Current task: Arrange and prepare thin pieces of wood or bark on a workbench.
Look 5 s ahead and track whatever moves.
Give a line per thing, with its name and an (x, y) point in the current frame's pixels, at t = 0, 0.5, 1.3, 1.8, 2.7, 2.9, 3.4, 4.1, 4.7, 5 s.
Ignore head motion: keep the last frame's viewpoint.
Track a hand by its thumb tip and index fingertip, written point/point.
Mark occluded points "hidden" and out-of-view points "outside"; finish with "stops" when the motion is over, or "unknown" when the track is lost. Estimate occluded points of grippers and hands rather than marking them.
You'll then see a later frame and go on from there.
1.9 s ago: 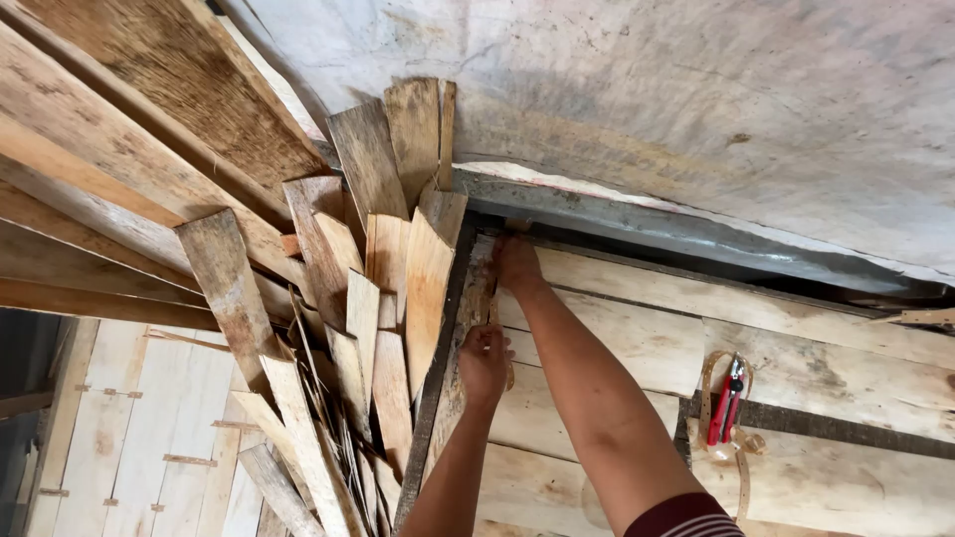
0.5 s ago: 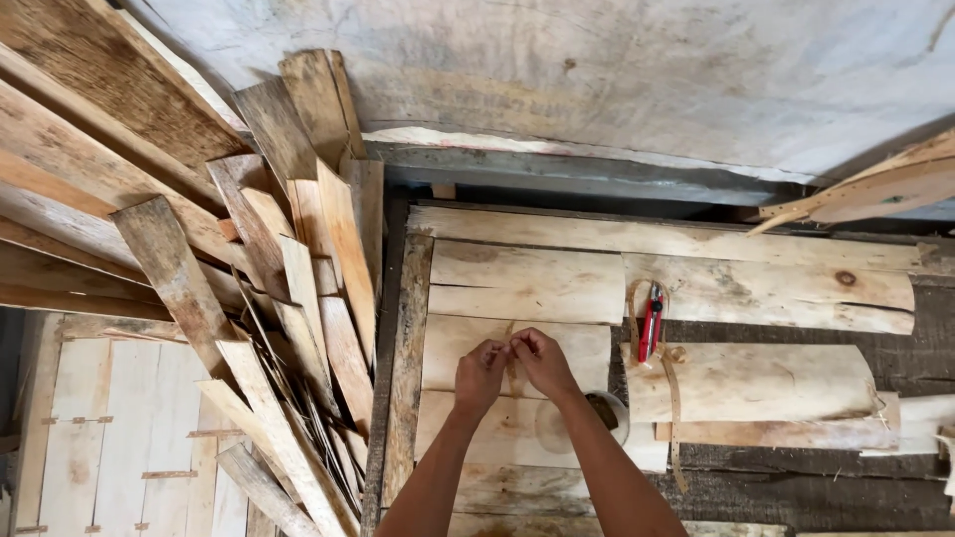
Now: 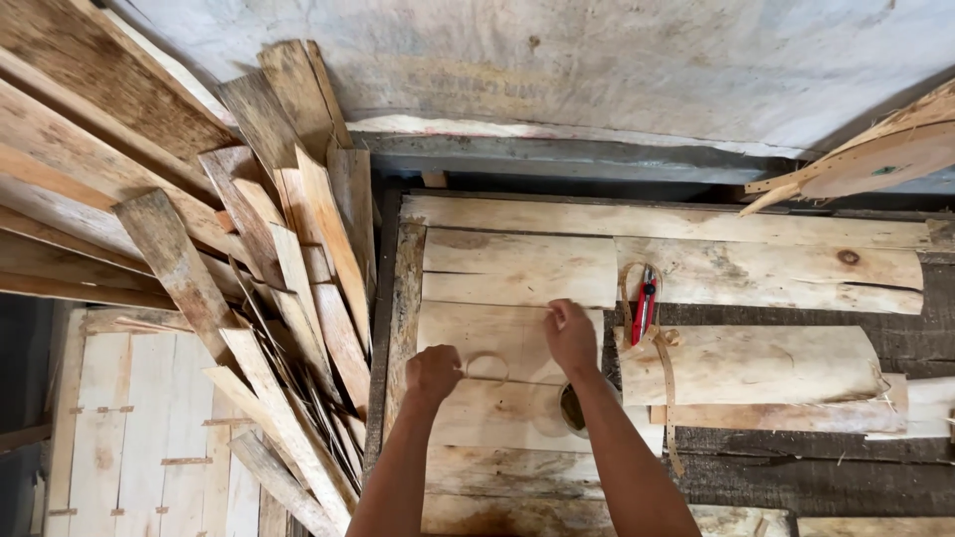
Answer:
left hand: (463, 374)/(457, 368) (462, 290)/(439, 258) (487, 288)/(468, 253) (491, 291)/(469, 253) (503, 294)/(477, 254) stops
right hand: (546, 317)/(548, 308) (570, 286)/(606, 264) (569, 284)/(600, 263) (569, 285)/(597, 263) (569, 285)/(595, 263) (570, 286)/(596, 263) (556, 284)/(597, 263) stops

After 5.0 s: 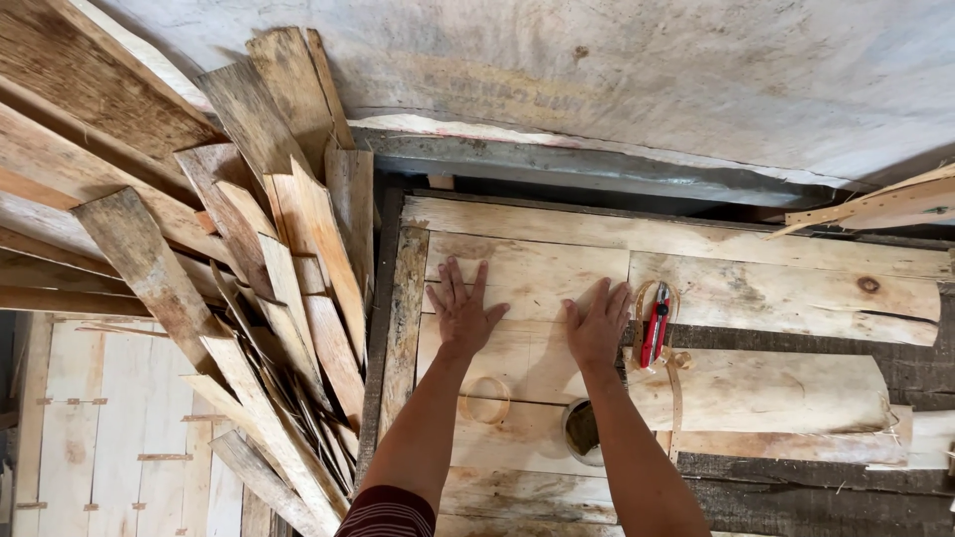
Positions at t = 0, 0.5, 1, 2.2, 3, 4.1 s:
short strip of brown paper tape: (488, 379) (488, 379) (488, 379) (488, 379) (501, 405) (595, 424)
short pale veneer sheet with a split end: (525, 280) (527, 282) (528, 283) (525, 284) (536, 305) (536, 305)
left hand: (509, 306)/(482, 262) (510, 309)/(484, 264) (511, 309)/(485, 264) (507, 300)/(483, 261) (491, 357)/(483, 345) (582, 436)/(589, 416)
right hand: (566, 302)/(609, 278) (561, 286)/(606, 253) (559, 281)/(601, 251) (559, 281)/(598, 253) (511, 414)/(519, 398) (600, 437)/(590, 439)

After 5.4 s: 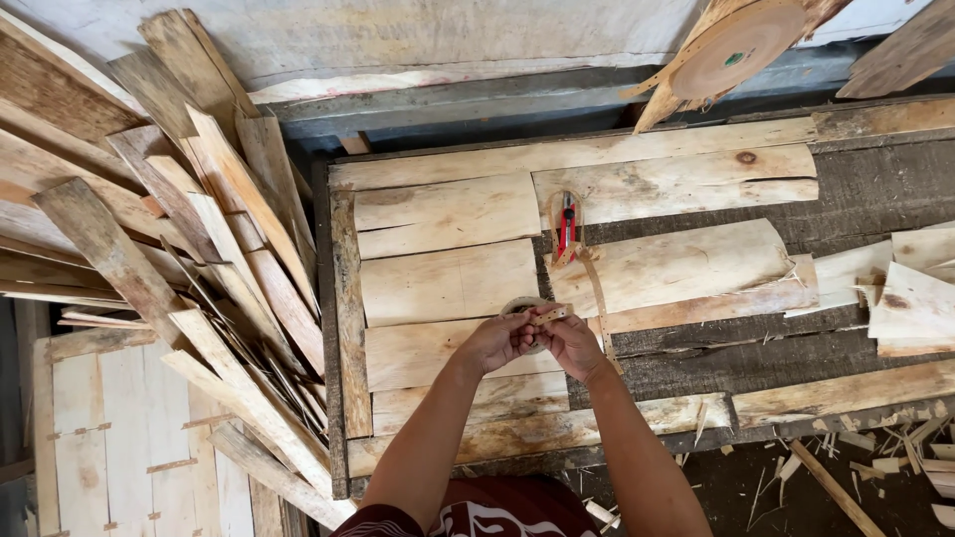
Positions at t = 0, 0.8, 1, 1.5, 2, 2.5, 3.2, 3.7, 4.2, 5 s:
short strip of brown paper tape: (549, 315) (527, 295) (529, 305) (524, 311) (547, 311) (554, 310) (553, 312) (553, 318) (553, 316) (536, 321)
left hand: (526, 312)/(532, 320) (510, 299)/(507, 300) (515, 312)/(507, 310) (516, 315)/(511, 313) (538, 331)/(533, 329) (536, 339)/(533, 341) (530, 320)/(522, 312) (529, 321)/(525, 313) (527, 323)/(523, 313) (522, 336)/(517, 323)
right hand: (547, 319)/(540, 310) (528, 325)/(522, 325) (536, 316)/(543, 309) (531, 319)/(531, 316) (553, 289)/(550, 285) (572, 285)/(571, 281) (537, 318)/(565, 315) stops

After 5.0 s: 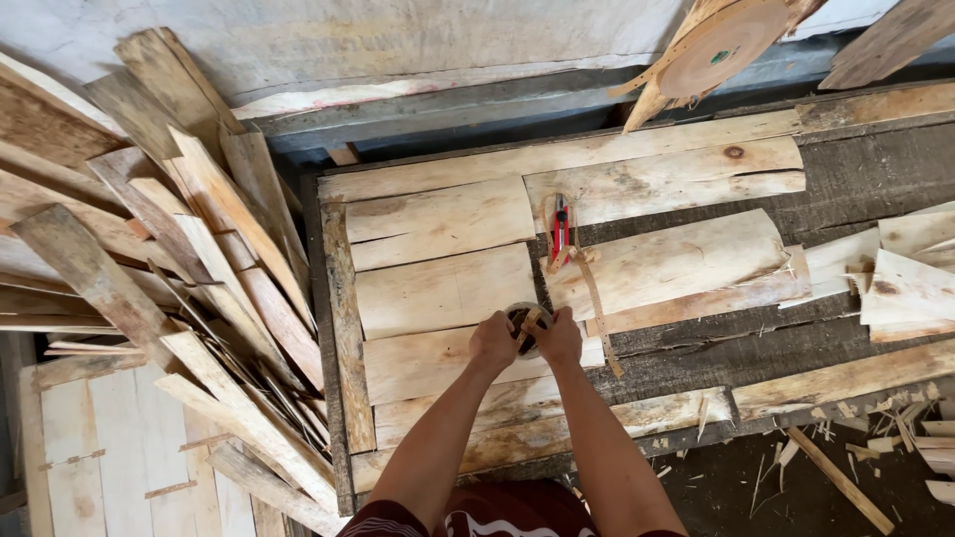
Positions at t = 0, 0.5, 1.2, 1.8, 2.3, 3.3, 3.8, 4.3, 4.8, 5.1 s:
short strip of brown paper tape: (527, 327) (512, 347) (500, 364) (495, 368) (495, 366) (433, 305) (376, 274) (374, 266) stops
left hand: (514, 343)/(508, 330) (487, 380)/(486, 367) (461, 407)/(461, 402) (460, 404)/(459, 402) (459, 407)/(457, 404) (427, 363)/(431, 365) (392, 328)/(394, 329) (393, 316)/(393, 318) stops
right hand: (523, 325)/(554, 320) (523, 327)/(553, 324) (533, 323)/(551, 323) (522, 337)/(554, 319) (543, 327)/(538, 320) (437, 242)/(441, 240) (366, 216)/(368, 214) (365, 214)/(367, 214) (359, 214)/(360, 213) (361, 219)/(359, 219)

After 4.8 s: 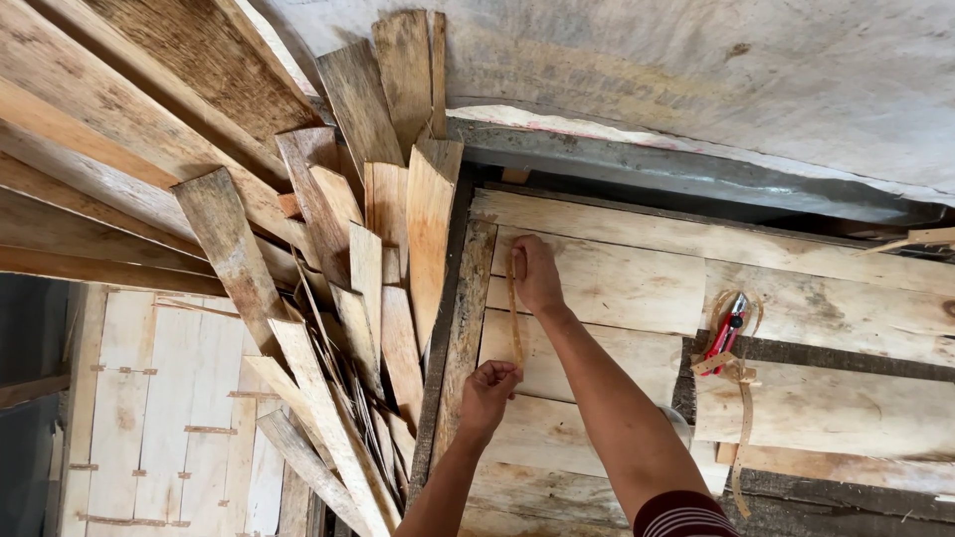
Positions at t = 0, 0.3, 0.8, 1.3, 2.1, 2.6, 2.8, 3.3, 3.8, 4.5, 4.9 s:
short strip of brown paper tape: (513, 309) (510, 310) (512, 310) (509, 305) (502, 291) (492, 287) stops
left hand: (518, 372)/(517, 371) (518, 369)/(518, 368) (522, 371)/(520, 369) (511, 367)/(512, 366) (500, 354)/(500, 353) (486, 347)/(474, 340) stops
right hand: (516, 250)/(516, 248) (520, 259)/(517, 258) (523, 262)/(522, 258) (521, 247)/(519, 244) (511, 230)/(511, 231) (506, 223)/(508, 222) (504, 224)/(507, 224) (504, 223)/(509, 224) (503, 225)/(512, 222) (519, 246)/(508, 219) (514, 252)/(496, 224)

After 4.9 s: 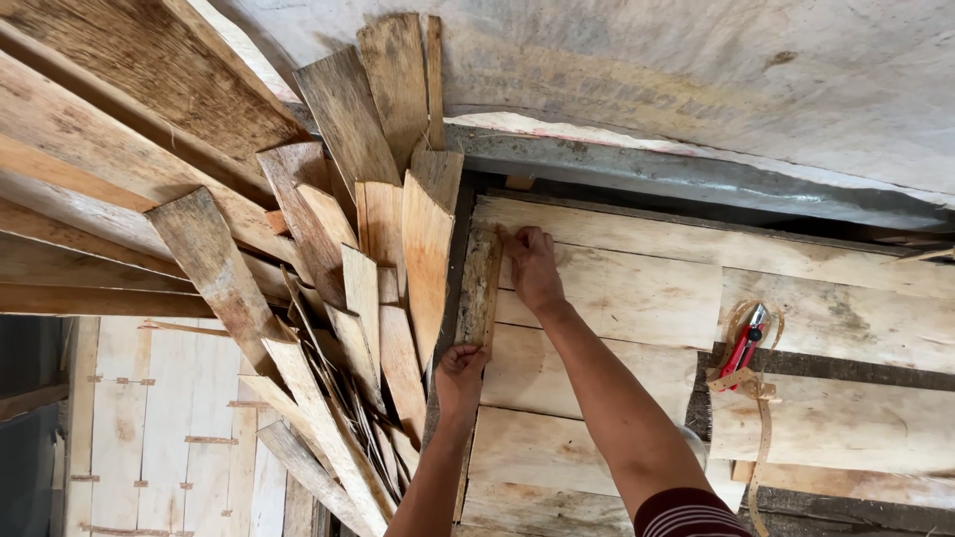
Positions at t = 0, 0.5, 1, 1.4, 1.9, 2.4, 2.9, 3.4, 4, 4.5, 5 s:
right hand: (517, 256)/(498, 227) (508, 235)/(513, 234) (502, 243)/(511, 233) (499, 249)/(510, 231) (494, 259)/(508, 232) (489, 266)/(508, 231) (488, 278)/(506, 237) (485, 290)/(504, 241) (483, 288)/(502, 239) (490, 279)/(500, 241) (492, 277)/(506, 245)

